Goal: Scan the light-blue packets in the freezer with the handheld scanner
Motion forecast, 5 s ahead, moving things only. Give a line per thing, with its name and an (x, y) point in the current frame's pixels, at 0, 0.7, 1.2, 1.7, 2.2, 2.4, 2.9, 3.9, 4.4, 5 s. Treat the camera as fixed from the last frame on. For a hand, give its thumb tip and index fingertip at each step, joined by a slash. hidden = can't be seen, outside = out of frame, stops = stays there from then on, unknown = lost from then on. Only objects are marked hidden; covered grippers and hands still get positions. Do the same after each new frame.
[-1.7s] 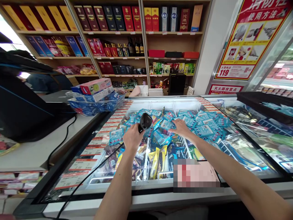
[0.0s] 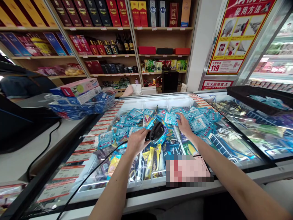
black handheld barcode scanner: (156, 132) (157, 133) (157, 133) (157, 133) (157, 133) (155, 131) (150, 129) (142, 128) (103, 132) (105, 133)
left hand: (149, 139)/(150, 132) (149, 139)/(152, 133) (149, 139)/(152, 132) (150, 140)/(151, 133) (149, 139)/(151, 132) (148, 138)/(149, 131) (144, 137)/(144, 130) (137, 136)/(137, 131) (102, 140)/(98, 138) (105, 141)/(100, 139)
right hand: (179, 120)/(176, 114) (179, 120)/(176, 114) (179, 120)/(176, 114) (178, 120)/(176, 114) (178, 120)/(176, 114) (178, 120)/(176, 113) (175, 122)/(175, 116) (173, 126)/(171, 127) (149, 123)/(149, 118) (127, 116)/(131, 111)

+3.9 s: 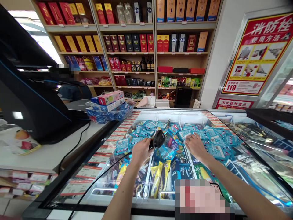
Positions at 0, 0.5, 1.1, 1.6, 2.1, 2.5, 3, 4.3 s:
black handheld barcode scanner: (157, 140) (125, 138) (125, 139) (140, 141) (138, 137) (150, 135) (172, 138) (174, 146)
light-blue packet: hidden hidden hidden hidden (170, 137) (182, 138) (197, 132) (191, 136)
left hand: (152, 147)/(152, 142) (123, 146)/(119, 143) (124, 146)/(120, 144) (136, 149)/(134, 145) (136, 146)/(132, 138) (146, 143)/(144, 137) (167, 144)/(167, 139) (167, 151)/(169, 144)
right hand: (186, 142)/(185, 143) (164, 136)/(163, 131) (144, 126)/(147, 122) (155, 141)/(155, 133) (173, 145)/(175, 137) (184, 137)/(185, 134) (204, 133)/(204, 131) (197, 138)/(198, 134)

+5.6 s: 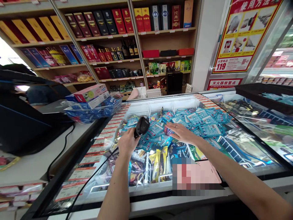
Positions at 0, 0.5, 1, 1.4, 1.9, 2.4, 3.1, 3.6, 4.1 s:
black handheld barcode scanner: (141, 127) (143, 127) (143, 127) (144, 128) (145, 129) (146, 129) (159, 131) (164, 131) (164, 133)
light-blue packet: (157, 130) (157, 130) (159, 130) (161, 131) (168, 130) (171, 123) (183, 120) stops
left hand: (139, 134)/(137, 130) (140, 135)/(137, 130) (140, 135)/(137, 131) (140, 136)/(139, 131) (141, 136)/(140, 131) (142, 137)/(141, 131) (152, 138)/(153, 132) (157, 138)/(159, 131) (156, 140)/(158, 133)
right hand: (172, 135)/(165, 126) (167, 138)/(163, 135) (165, 139)/(163, 134) (162, 141)/(161, 133) (167, 132)/(171, 125) (176, 125)/(176, 120) (190, 120)/(189, 117) stops

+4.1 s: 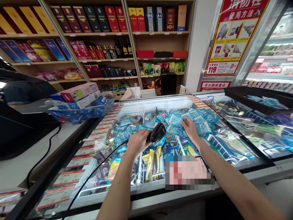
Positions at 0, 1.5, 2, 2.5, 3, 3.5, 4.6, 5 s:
black handheld barcode scanner: (157, 133) (159, 133) (146, 127) (136, 124) (135, 124) (137, 125) (153, 130) (158, 133)
light-blue packet: hidden hidden hidden hidden hidden (152, 126) (173, 119) (173, 121)
left hand: (150, 140)/(152, 133) (152, 140)/(153, 133) (141, 135)/(141, 129) (135, 132)/(132, 127) (134, 132)/(131, 128) (136, 133)/(133, 128) (147, 138)/(148, 132) (151, 139)/(152, 133)
right hand: (182, 121)/(181, 118) (183, 121)/(181, 117) (178, 125)/(177, 122) (179, 125)/(178, 122) (157, 126)/(148, 124) (155, 128)/(150, 119) (179, 120)/(180, 117) (179, 121)/(179, 119)

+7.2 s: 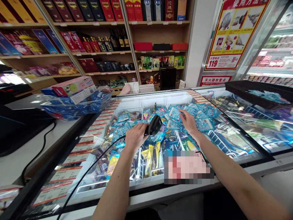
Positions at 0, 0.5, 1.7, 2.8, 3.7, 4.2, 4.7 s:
black handheld barcode scanner: (154, 126) (140, 121) (138, 120) (150, 125) (156, 129) (156, 129) (151, 125)
light-blue packet: (175, 114) (182, 112) (182, 113) hidden hidden hidden hidden
light-blue packet: hidden hidden (155, 128) (169, 117) (168, 117) (168, 117) (179, 112)
left hand: (147, 133)/(149, 127) (138, 129)/(135, 124) (137, 129)/(133, 124) (144, 133)/(144, 126) (149, 136)/(150, 129) (149, 136)/(150, 129) (145, 133)/(146, 126)
right hand: (181, 115)/(179, 111) (183, 115)/(188, 110) (165, 130)/(160, 129) (174, 116)/(176, 114) (174, 118)/(177, 115) (174, 118)/(177, 115) (185, 112)/(184, 107)

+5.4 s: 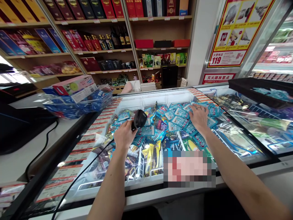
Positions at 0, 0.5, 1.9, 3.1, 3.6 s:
black handheld barcode scanner: (139, 120) (133, 119) (137, 120) (152, 126) (155, 128)
light-blue packet: (190, 109) (180, 111) (180, 111) hidden hidden
light-blue packet: (147, 131) (147, 131) (161, 129) (170, 115) (170, 114)
left hand: (137, 128)/(134, 123) (132, 126)/(128, 122) (136, 128)/(133, 123) (146, 133)/(147, 127) (147, 134)/(149, 128)
right hand: (191, 112)/(190, 107) (180, 116)/(178, 113) (165, 135)/(161, 125) (176, 117)/(176, 110) (176, 117)/(176, 111)

